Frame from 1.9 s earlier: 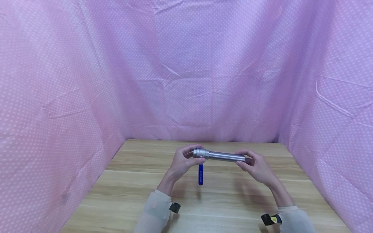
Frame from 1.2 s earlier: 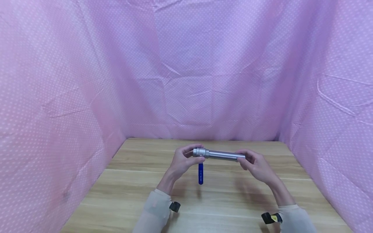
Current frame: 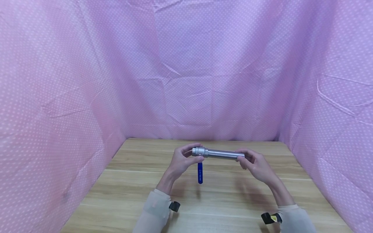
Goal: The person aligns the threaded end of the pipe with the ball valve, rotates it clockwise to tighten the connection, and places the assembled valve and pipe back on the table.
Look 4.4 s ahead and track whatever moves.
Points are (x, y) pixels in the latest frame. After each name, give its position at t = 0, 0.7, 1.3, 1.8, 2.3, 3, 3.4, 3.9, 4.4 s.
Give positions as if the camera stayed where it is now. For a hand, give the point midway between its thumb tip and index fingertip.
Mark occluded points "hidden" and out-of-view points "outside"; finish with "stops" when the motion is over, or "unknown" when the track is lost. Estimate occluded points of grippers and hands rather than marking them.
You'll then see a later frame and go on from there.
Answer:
metal ball valve with blue handle: (200, 153) (200, 153) (200, 153) (200, 152) (200, 153) (200, 154) (199, 155) (199, 162) (199, 167)
threaded steel pipe: (226, 154) (226, 155) (226, 155) (226, 154) (226, 155) (227, 155) (224, 158) (224, 163) (222, 170)
left hand: (201, 153) (201, 154) (201, 153) (201, 153) (201, 153) (202, 154) (200, 155) (200, 164) (201, 169)
right hand: (237, 158) (237, 158) (237, 157) (236, 158) (236, 158) (237, 159) (234, 162) (232, 168) (231, 174)

